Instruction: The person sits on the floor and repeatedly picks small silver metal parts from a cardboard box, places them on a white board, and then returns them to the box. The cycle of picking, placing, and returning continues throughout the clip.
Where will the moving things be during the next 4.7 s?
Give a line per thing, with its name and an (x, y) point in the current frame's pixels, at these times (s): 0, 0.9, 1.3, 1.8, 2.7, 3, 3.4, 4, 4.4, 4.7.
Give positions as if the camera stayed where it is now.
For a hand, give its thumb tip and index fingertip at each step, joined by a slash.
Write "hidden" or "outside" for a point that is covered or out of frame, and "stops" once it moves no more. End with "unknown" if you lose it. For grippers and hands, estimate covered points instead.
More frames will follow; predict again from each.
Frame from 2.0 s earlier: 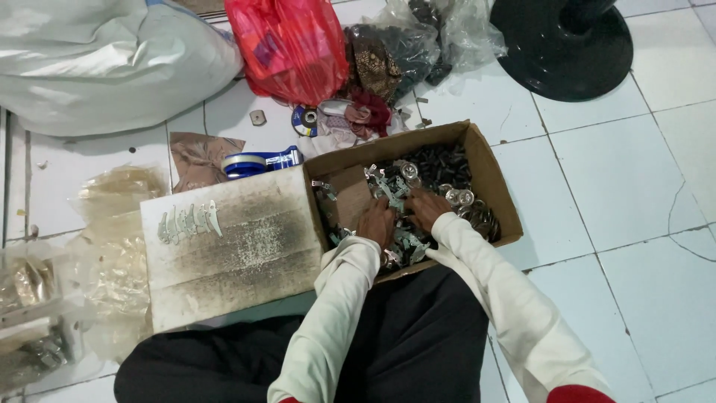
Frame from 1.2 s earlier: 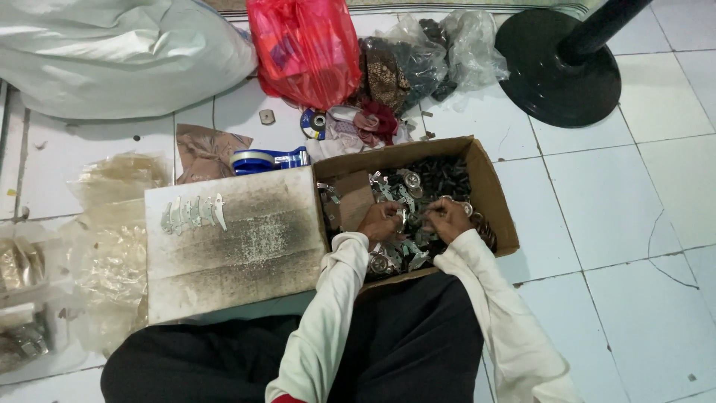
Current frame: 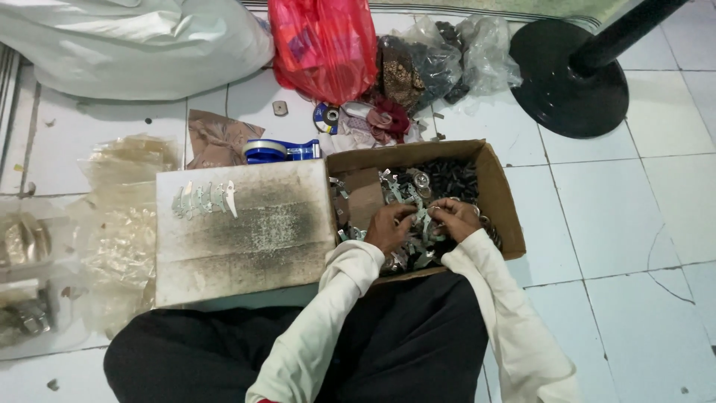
curved silver metal plate: (414, 215) (282, 209) (261, 194) (253, 194) stops
curved silver metal plate: (432, 212) (323, 202) (287, 186) (265, 194) (259, 192) stops
left hand: (412, 218)/(416, 208) (277, 218)/(273, 210) (251, 206)/(248, 201) (241, 202)/(242, 193) (364, 208)/(366, 205) (410, 216)/(406, 216) (402, 229)/(401, 227) (409, 224)/(412, 224) (406, 206)/(408, 203) (410, 202)/(406, 198)
right hand: (430, 213)/(431, 210) (319, 209)/(324, 194) (285, 195)/(279, 184) (274, 206)/(266, 182) (399, 200)/(398, 193) (424, 231)/(418, 222) (421, 230)/(421, 225) (425, 229)/(424, 228) (433, 215)/(431, 214) (441, 200)/(438, 201)

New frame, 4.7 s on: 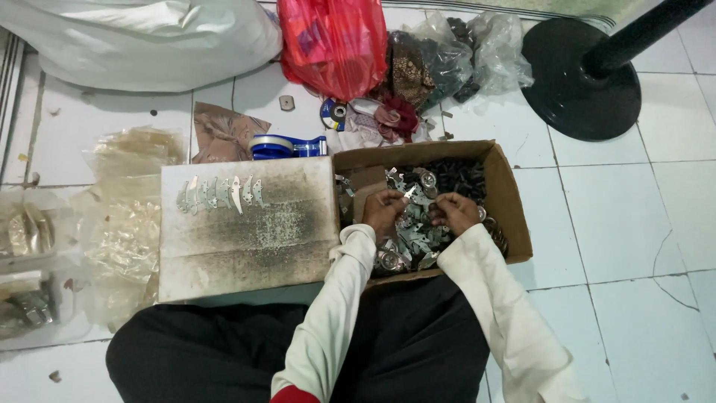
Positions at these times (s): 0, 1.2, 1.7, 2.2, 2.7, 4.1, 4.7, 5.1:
curved silver metal plate: (408, 195) (270, 195) (266, 197) (260, 193) stops
curved silver metal plate: (428, 201) (310, 197) (277, 195) (269, 192) stops
left hand: (405, 202)/(401, 198) (267, 202)/(266, 197) (259, 200)/(257, 199) (295, 206)/(292, 204) (398, 234)/(400, 234) (405, 219)/(408, 218) (400, 209)/(399, 205) (398, 209)/(398, 205)
right hand: (438, 200)/(435, 200) (309, 207)/(310, 195) (287, 193)/(290, 182) (318, 199)/(313, 188) (423, 239)/(421, 234) (421, 224)/(424, 212) (417, 238)/(414, 230) (420, 235)/(416, 225)

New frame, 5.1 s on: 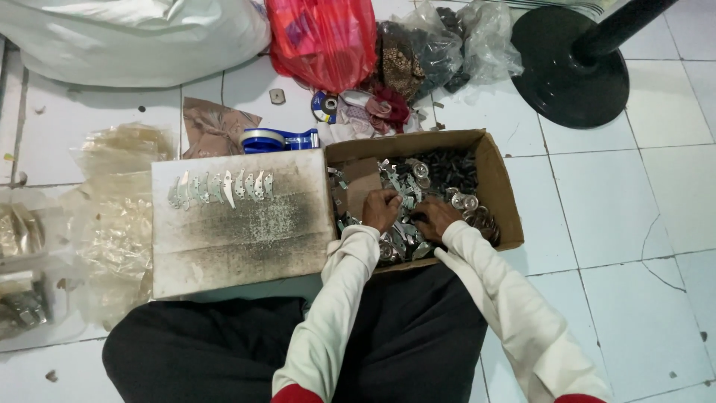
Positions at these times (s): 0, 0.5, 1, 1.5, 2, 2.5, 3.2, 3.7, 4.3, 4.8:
curved silver metal plate: (399, 200) (401, 199) (397, 193) (324, 198) (283, 183) (280, 182) (285, 188) stops
curved silver metal plate: hidden (418, 213) (425, 193) (359, 195) (301, 186) stops
left hand: (397, 198)/(397, 195) (398, 197)/(397, 193) (396, 191)/(396, 188) (323, 204)/(320, 193) (281, 189)/(279, 183) (283, 191)/(282, 188) (389, 223)/(389, 221) (403, 220)/(402, 219) (389, 202)/(392, 195) (391, 194)/(392, 196)
right hand: (419, 224)/(415, 215) (420, 220)/(416, 217) (435, 198)/(433, 194) (371, 209)/(370, 202) (306, 197)/(310, 188) (325, 201)/(320, 190) (411, 219)/(410, 216) (421, 209)/(419, 209) (419, 211)/(422, 205) (414, 203)/(417, 199)

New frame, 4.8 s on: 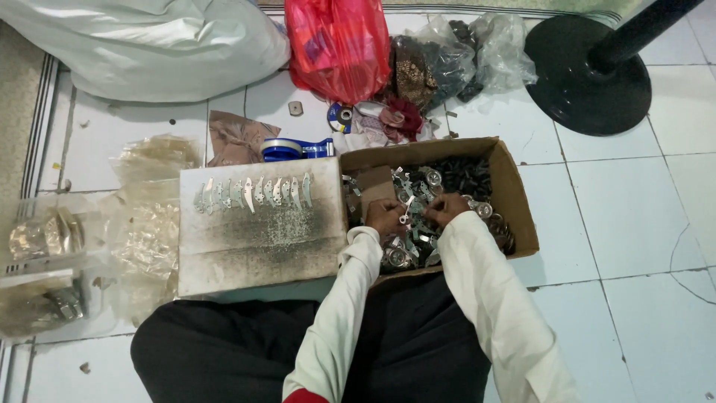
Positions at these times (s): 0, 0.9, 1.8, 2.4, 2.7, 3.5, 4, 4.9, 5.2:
curved silver metal plate: (405, 213) (369, 222) (198, 244) stops
curved silver metal plate: (425, 208) (411, 198) (217, 241) (214, 244) (210, 239) stops
curved silver metal plate: hidden hidden hidden hidden hidden hidden hidden (445, 206) (428, 202)
left hand: (403, 206)/(404, 208) (373, 220)/(372, 213) (196, 249)/(197, 244) (205, 250)/(199, 243) (210, 247)/(204, 240) (410, 216)/(407, 216) (412, 220)/(408, 226) (414, 218)/(417, 215) (404, 230)/(403, 223)
right hand: (426, 215)/(430, 211) (413, 209)/(421, 198) (223, 251)/(225, 240) (223, 256)/(223, 240) (239, 254)/(232, 237) (430, 223)/(433, 216) (431, 219)/(429, 218) (449, 219)/(442, 204) (429, 208)/(432, 197)

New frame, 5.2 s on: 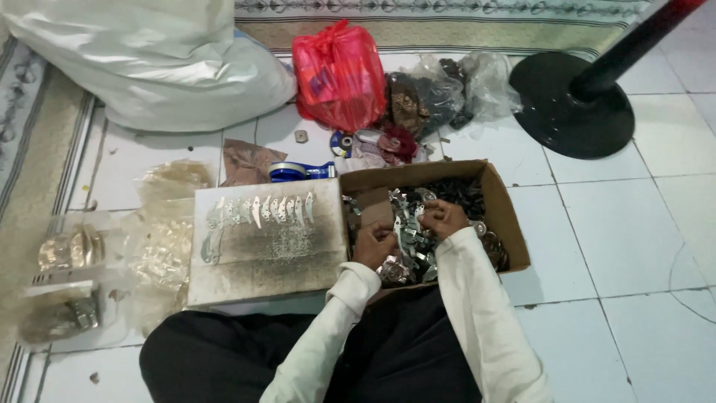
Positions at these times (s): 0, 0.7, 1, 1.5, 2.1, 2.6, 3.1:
curved silver metal plate: (397, 229) (234, 252) (225, 249) stops
curved silver metal plate: (420, 213) (283, 250) (249, 253) (241, 251) stops
left hand: (396, 238)/(396, 232) (233, 262)/(230, 256) (223, 258)/(221, 253) (228, 268)/(229, 259) (232, 263)/(231, 253) (382, 252)/(387, 246) (392, 242)/(390, 239)
right hand: (420, 218)/(424, 209) (286, 259)/(286, 248) (249, 262)/(250, 253) (253, 263)/(244, 248) (265, 255)/(256, 244) (418, 255)/(417, 249) (410, 267)/(413, 262)

